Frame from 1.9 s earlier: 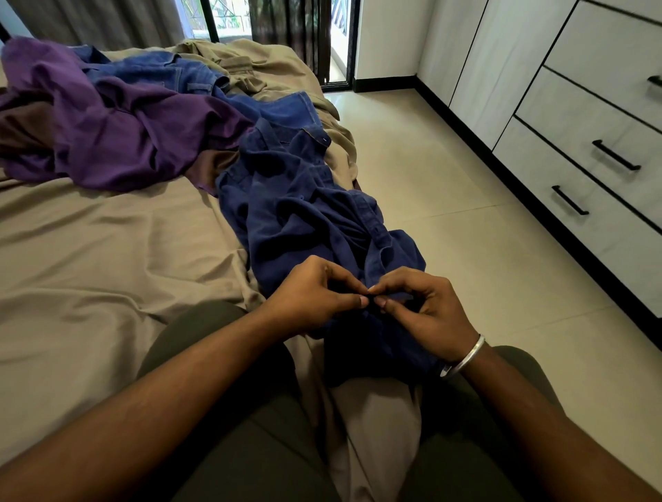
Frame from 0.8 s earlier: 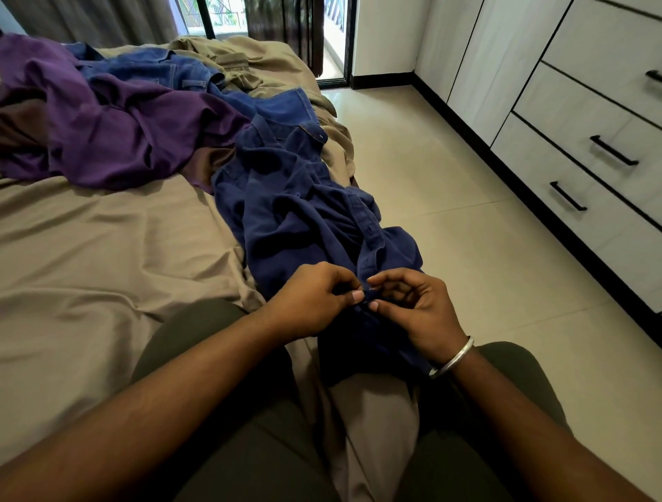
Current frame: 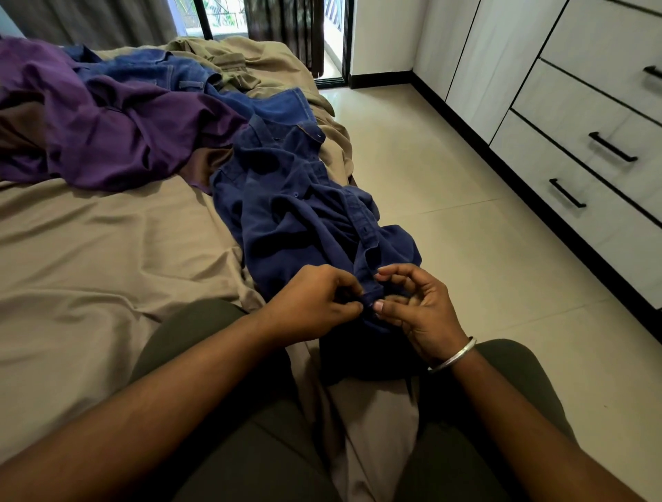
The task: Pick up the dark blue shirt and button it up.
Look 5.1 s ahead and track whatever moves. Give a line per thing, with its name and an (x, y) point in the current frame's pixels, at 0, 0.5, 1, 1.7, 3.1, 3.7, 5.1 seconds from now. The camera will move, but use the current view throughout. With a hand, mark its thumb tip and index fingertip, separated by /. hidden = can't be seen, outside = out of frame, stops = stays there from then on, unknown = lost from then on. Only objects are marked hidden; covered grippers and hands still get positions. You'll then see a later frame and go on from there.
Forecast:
dark blue shirt: (323, 238) (324, 239) (326, 237) (329, 248) (340, 259) (328, 250) (333, 239)
left hand: (363, 304)/(366, 299) (369, 309)/(374, 309) (368, 302)/(370, 304) (353, 352)/(336, 330) (334, 286)/(316, 258) (327, 278)/(338, 275) (350, 265)/(347, 263)
right hand: (373, 308)/(380, 275) (374, 300)/(376, 285) (370, 306)/(369, 284) (377, 333)/(398, 324) (366, 355)/(357, 351) (347, 291)/(338, 277) (362, 259)/(351, 257)

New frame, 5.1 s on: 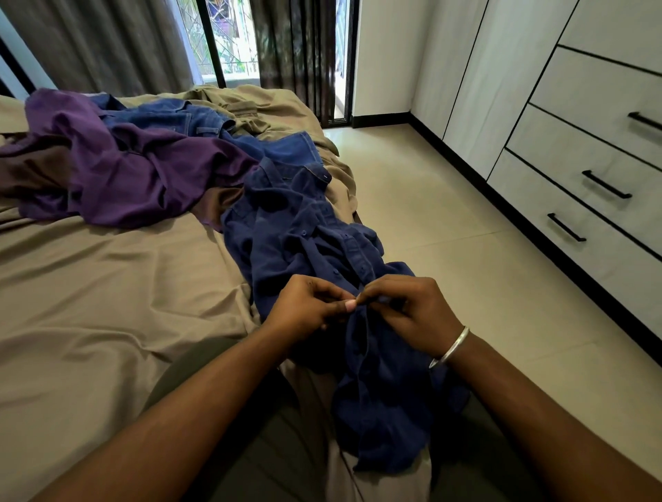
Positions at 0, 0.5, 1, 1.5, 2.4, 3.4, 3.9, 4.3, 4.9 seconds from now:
dark blue shirt: (341, 279) (345, 284) (344, 289) (346, 290) (348, 291) (340, 302) (344, 295) stops
left hand: (359, 306)/(356, 304) (358, 314)/(356, 317) (364, 337)/(359, 331) (376, 330)/(365, 331) (362, 325)/(364, 329) (337, 349)/(326, 356) (331, 277)/(341, 279) (342, 310)/(338, 295) (337, 277)/(330, 272)
right hand: (371, 300)/(359, 298) (368, 312)/(357, 304) (365, 326)/(355, 320) (367, 325)/(359, 321) (366, 317)/(368, 310) (353, 353)/(363, 338) (368, 292)/(346, 278) (360, 291)/(348, 294) (357, 269)/(344, 270)

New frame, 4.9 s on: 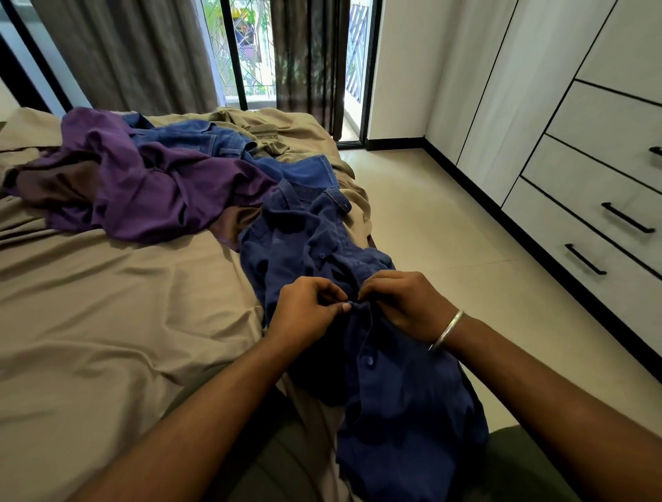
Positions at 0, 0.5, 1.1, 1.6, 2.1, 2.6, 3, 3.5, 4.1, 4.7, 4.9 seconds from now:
left hand: (352, 305)/(346, 300) (349, 291)/(352, 290) (350, 295)/(354, 301) (355, 296)/(355, 301) (329, 268)/(334, 271) (347, 279)/(347, 280) (348, 287)/(352, 286) (352, 287)/(354, 286) (351, 286)/(353, 287) (351, 290)/(354, 290) (356, 292)/(356, 294)
right hand: (374, 298)/(361, 298) (362, 291)/(351, 294) (358, 300)/(352, 294) (370, 301)/(357, 295) (374, 295)/(361, 296) (354, 310)/(343, 310) (374, 294)/(360, 293) (370, 288)/(359, 290) (370, 289)/(360, 286) (365, 290)/(357, 286) (366, 294)/(356, 288)

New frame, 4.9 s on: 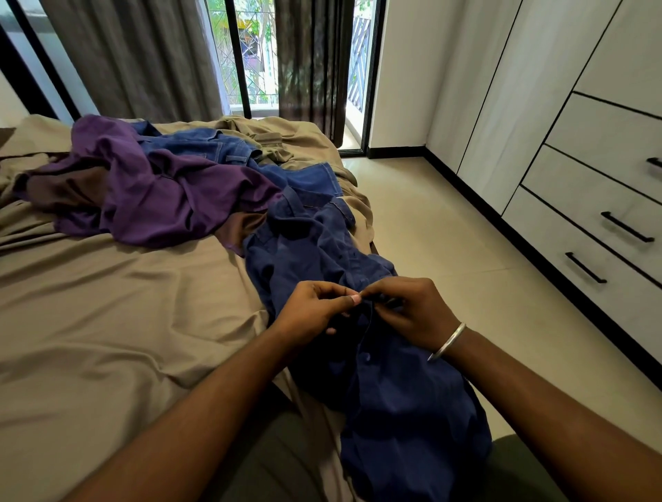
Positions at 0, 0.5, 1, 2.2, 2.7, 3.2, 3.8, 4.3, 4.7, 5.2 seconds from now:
dark blue shirt: (362, 331) (362, 339) stops
left hand: (361, 297)/(361, 299) (367, 324)/(364, 320) (365, 311)/(371, 314) (371, 311)/(369, 314) (362, 301)/(365, 315) (366, 318)/(369, 321) (371, 316)/(370, 310) (370, 317)/(371, 316) (364, 302)/(368, 307) (364, 299)/(368, 304)
right hand: (371, 299)/(361, 294) (368, 321)/(362, 313) (373, 315)/(370, 305) (375, 318)/(373, 302) (367, 320)/(368, 298) (373, 319)/(372, 303) (377, 316)/(375, 302) (377, 323)/(371, 309) (386, 314)/(381, 312) (382, 307)/(374, 304)

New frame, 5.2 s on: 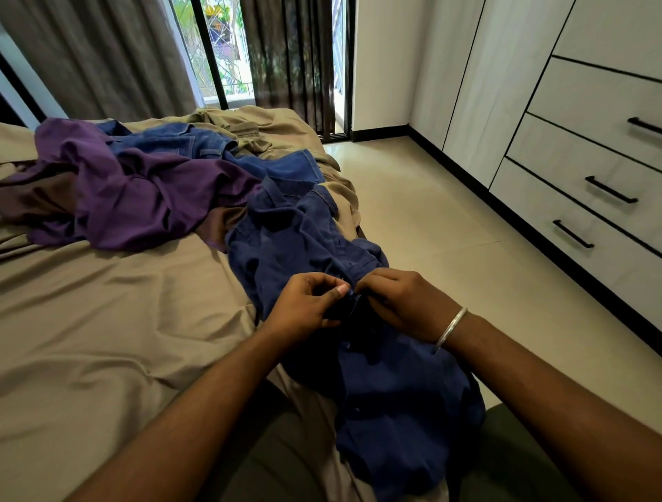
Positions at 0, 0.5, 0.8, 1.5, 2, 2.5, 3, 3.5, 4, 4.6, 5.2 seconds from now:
dark blue shirt: (352, 326) (350, 326) (349, 326) (349, 329) (351, 327) (351, 329) (351, 325) (348, 336) (344, 347) (343, 347) (348, 338)
left hand: (347, 284)/(352, 289) (345, 281)/(352, 287) (345, 280)/(352, 288) (364, 307)/(355, 297) (352, 293)/(356, 294) (355, 308)/(356, 314) (352, 294)/(355, 311) (324, 320)/(330, 327) (333, 334)/(322, 323) (324, 334)/(323, 332) (331, 319)/(326, 317)
right hand: (365, 291)/(358, 288) (359, 294)/(348, 289) (355, 290)/(348, 287) (353, 299)/(352, 292) (362, 294)/(359, 281) (358, 300)/(358, 291) (356, 303)/(360, 294) (357, 369)/(356, 355) (360, 389)/(355, 383) (326, 334)/(335, 332) (360, 305)/(359, 303)

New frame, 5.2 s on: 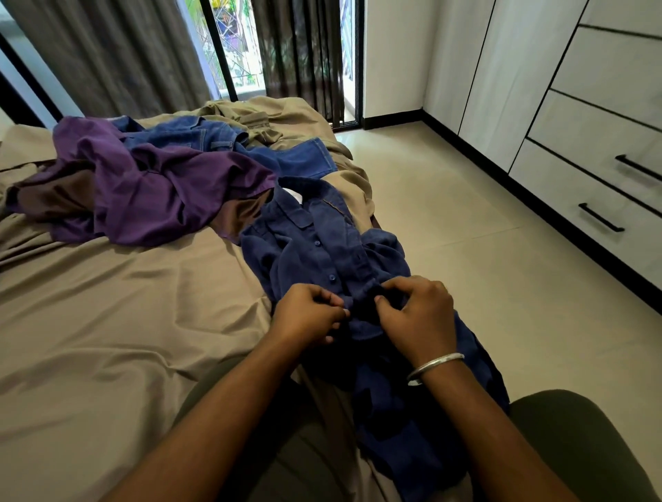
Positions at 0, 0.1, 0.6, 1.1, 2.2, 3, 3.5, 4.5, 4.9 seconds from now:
dark blue shirt: (365, 329) (365, 329) (365, 327) (366, 327) (351, 329) (358, 329) (351, 331) stops
left hand: (348, 310)/(343, 308) (351, 304)/(343, 299) (344, 301)/(336, 297) (342, 291)/(339, 291) (336, 300)/(341, 311) (345, 291)/(348, 299) (340, 290)/(345, 298) (355, 288)/(355, 302) (337, 300)/(348, 317)
right hand: (377, 295)/(377, 293) (371, 293)/(371, 293) (360, 296)/(359, 293) (367, 287)/(366, 289) (349, 307)/(346, 301) (354, 296)/(358, 291) (342, 299)/(346, 290) (353, 309)/(350, 299) (352, 313)/(350, 301)

